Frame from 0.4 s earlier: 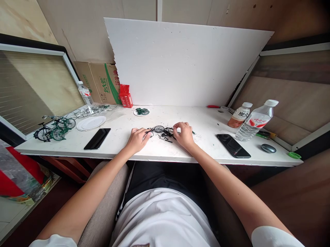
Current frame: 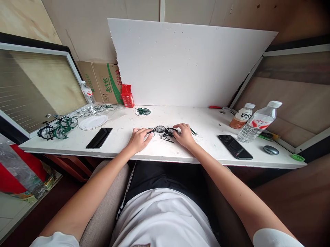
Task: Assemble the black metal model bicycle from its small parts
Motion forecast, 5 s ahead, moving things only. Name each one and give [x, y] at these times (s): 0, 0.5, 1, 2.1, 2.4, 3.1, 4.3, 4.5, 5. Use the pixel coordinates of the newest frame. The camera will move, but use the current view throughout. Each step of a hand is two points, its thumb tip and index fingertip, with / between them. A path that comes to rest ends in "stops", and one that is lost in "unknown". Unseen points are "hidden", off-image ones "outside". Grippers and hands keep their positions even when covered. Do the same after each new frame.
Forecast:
right hand: [175, 131]/[174, 128] [170, 135]/[168, 132] stops

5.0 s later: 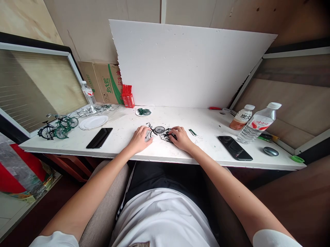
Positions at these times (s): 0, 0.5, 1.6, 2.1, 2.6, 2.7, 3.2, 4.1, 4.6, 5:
right hand: [170, 136]/[169, 134] [170, 136]/[169, 134] [162, 128]/[160, 130] [167, 126]/[166, 127] [168, 128]/[167, 130] [168, 128]/[167, 130] [163, 130]/[162, 125] [163, 128]/[163, 124] [165, 123]/[163, 122] [164, 123]/[162, 123]

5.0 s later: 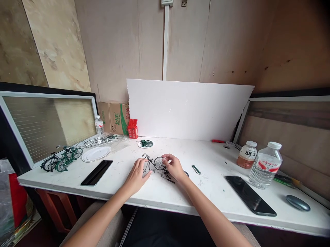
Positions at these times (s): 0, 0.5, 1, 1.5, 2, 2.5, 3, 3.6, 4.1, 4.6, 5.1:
black model bicycle frame: [148, 163] [148, 163] [148, 164] [146, 163] [145, 164] [143, 165] [143, 166] stops
black spoked model wheel: [159, 163] [157, 164] [156, 165] [158, 164] [157, 164] [154, 166] [154, 165] [151, 163] stops
left hand: [149, 171]/[148, 162] [150, 171]/[149, 162] [151, 172]/[150, 163] [150, 168]/[140, 155] [151, 170]/[150, 172] [150, 169]/[149, 171] [150, 169]/[148, 170] [148, 168]/[146, 168] stops
right hand: [163, 158]/[162, 158] [160, 160]/[160, 159] [157, 165]/[157, 161] [157, 163]/[160, 167] [158, 164]/[159, 168] [157, 164]/[156, 169] [160, 157]/[158, 165] [156, 171]/[156, 169] [156, 175]/[154, 175] [167, 167]/[159, 164] [161, 168]/[159, 169]

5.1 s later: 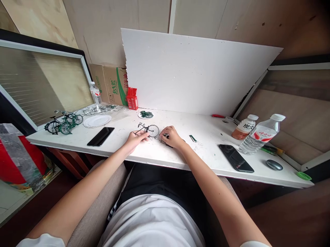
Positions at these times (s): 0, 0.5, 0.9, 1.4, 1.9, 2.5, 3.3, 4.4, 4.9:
right hand: [161, 135]/[160, 136] [174, 139]/[172, 139] [176, 149]/[176, 146] [177, 148]/[179, 147] [176, 141]/[172, 139] [176, 140]/[174, 140] [175, 130]/[170, 130] [174, 131]/[168, 130] [175, 127]/[171, 128]

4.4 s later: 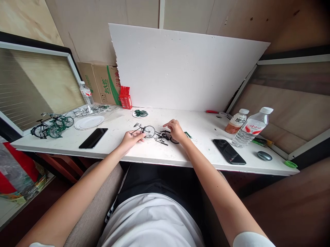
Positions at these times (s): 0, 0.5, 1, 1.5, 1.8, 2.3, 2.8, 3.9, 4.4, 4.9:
right hand: [169, 129]/[163, 128] [170, 124]/[166, 126] [164, 126]/[164, 128] [155, 130]/[154, 133] [151, 135]/[150, 135] [149, 139]/[147, 138] [149, 138]/[146, 138] [149, 137]/[146, 138] [149, 136]/[146, 137] [149, 135]/[147, 136]

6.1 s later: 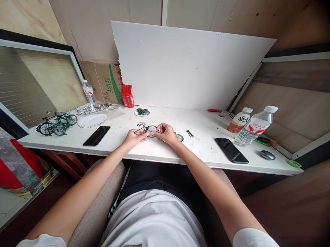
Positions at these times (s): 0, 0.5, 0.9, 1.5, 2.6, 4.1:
right hand: [152, 133]/[157, 131] [153, 133]/[155, 133] [153, 133]/[154, 132] [153, 133]/[154, 132] [153, 133]/[154, 132] [169, 132]/[160, 131]

